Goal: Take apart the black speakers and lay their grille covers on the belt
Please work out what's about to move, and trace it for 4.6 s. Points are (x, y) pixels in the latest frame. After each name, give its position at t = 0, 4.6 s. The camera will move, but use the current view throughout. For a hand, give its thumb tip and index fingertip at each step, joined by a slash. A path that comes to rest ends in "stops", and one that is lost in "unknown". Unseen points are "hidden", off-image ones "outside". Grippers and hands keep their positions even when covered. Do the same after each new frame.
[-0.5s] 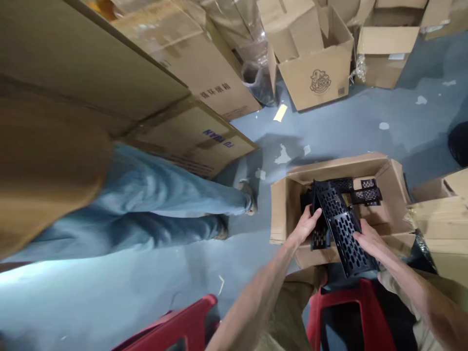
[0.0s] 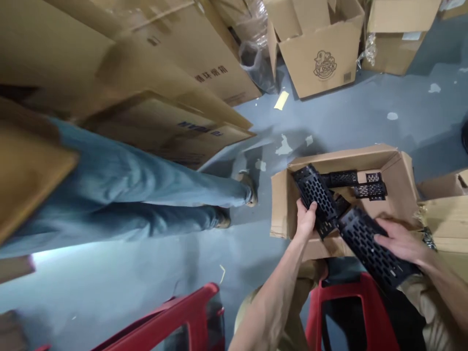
stack of black perforated grille covers: (369, 244) (281, 176)
left hand: (318, 201)/(309, 198) (284, 182)/(283, 176)
right hand: (370, 234)/(361, 226) (351, 190)/(353, 191)

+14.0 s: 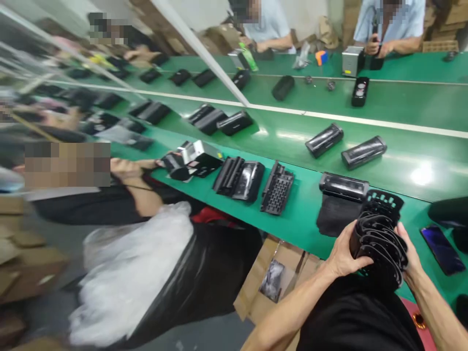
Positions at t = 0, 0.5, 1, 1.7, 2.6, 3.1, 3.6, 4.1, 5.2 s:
stack of black perforated grille covers: (379, 244) (301, 210) (301, 209) (312, 212) stops
black perforated grille cover: hidden hidden hidden (313, 217) (365, 262) (386, 271) (368, 263) (368, 267) (367, 261)
black fabric sheet: hidden hidden hidden hidden (344, 216) (361, 247) (368, 263) (368, 268) (366, 262)
left hand: (366, 258)/(350, 217) (294, 205)/(287, 193) (295, 203)/(285, 190) (299, 213)/(299, 206) (348, 233)/(347, 238) (358, 241)/(361, 242) (350, 244)/(348, 244) (358, 245)/(350, 242) (349, 242)/(350, 234)
right hand: (384, 216)/(370, 220) (312, 188)/(299, 195) (304, 218)/(319, 202) (328, 214)/(326, 210) (378, 255)/(371, 245) (386, 245)/(371, 241) (387, 269)/(390, 266) (389, 268)/(391, 272) (394, 268)/(394, 265)

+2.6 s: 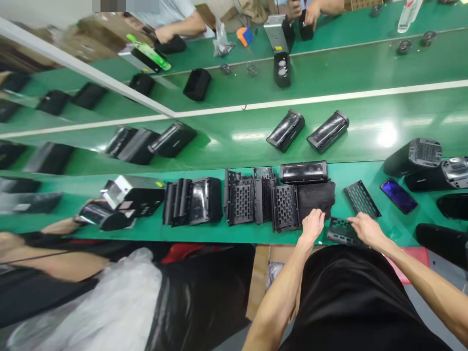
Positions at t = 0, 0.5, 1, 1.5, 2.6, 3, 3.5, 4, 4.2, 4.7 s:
black perforated grille cover: (344, 232) (358, 235) (346, 232) (344, 236) (335, 234) (339, 229) (340, 224) (339, 221) stops
black fabric sheet: (316, 200) (332, 223) (346, 232) (344, 237) (335, 235) (339, 230) (340, 225) (339, 222) stops
left hand: (323, 214)/(324, 218) (327, 219)/(332, 218) (327, 222)/(326, 223) (331, 222)/(324, 222) (315, 224)/(318, 216) (318, 222)/(319, 213) (314, 219)/(317, 207) (314, 217)/(316, 204) (315, 217)/(316, 204) (318, 218)/(318, 204)
right hand: (353, 223)/(346, 216) (353, 213)/(342, 213) (363, 231)/(366, 227) (360, 231)/(365, 233) (358, 231)/(360, 228) (361, 222)/(362, 221) (365, 214)/(363, 211) (363, 211)/(362, 207) stops

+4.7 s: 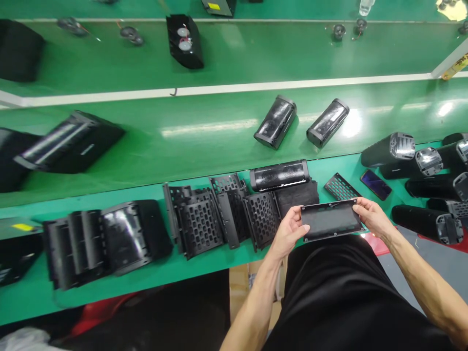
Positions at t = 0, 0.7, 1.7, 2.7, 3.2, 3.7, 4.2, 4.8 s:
black perforated grille cover: (331, 220) (331, 217) (283, 198) (299, 199) (300, 194) (317, 196) (331, 200) (330, 223)
black fabric sheet: (331, 221) (331, 218) (281, 198) hidden hidden hidden hidden hidden
black speaker: (328, 122) (328, 122) hidden (290, 211) (292, 199) (305, 201) (331, 191) (325, 215)
left hand: (310, 226)/(305, 209) (310, 226)/(305, 208) (261, 186)/(297, 185) (274, 194)/(312, 180) (274, 190)/(303, 175) (278, 206)/(261, 145) (288, 198)/(310, 183) (296, 225)/(290, 189)

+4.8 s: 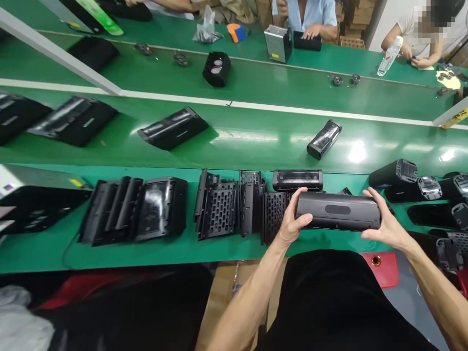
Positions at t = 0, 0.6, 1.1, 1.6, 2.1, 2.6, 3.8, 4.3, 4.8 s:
black perforated grille cover: (338, 224) (334, 226) (329, 206) (359, 149) (363, 149) stops
black perforated grille cover: (345, 192) (345, 192) (345, 192) (345, 192) (345, 192) (345, 192) (345, 192) (345, 192) (362, 208)
black speaker: (338, 211) (334, 220) (328, 208) (358, 151) (362, 150) stops
black fabric sheet: (300, 209) (300, 209) (300, 209) (300, 209) (309, 211) (309, 209) (347, 208) (355, 217) (358, 218)
right hand: (356, 230)/(363, 190) (359, 212)/(356, 208) (354, 207)/(349, 202) (365, 156)/(356, 160) (322, 220)/(323, 226) (322, 218)/(324, 223) (356, 218)/(356, 224) unknown

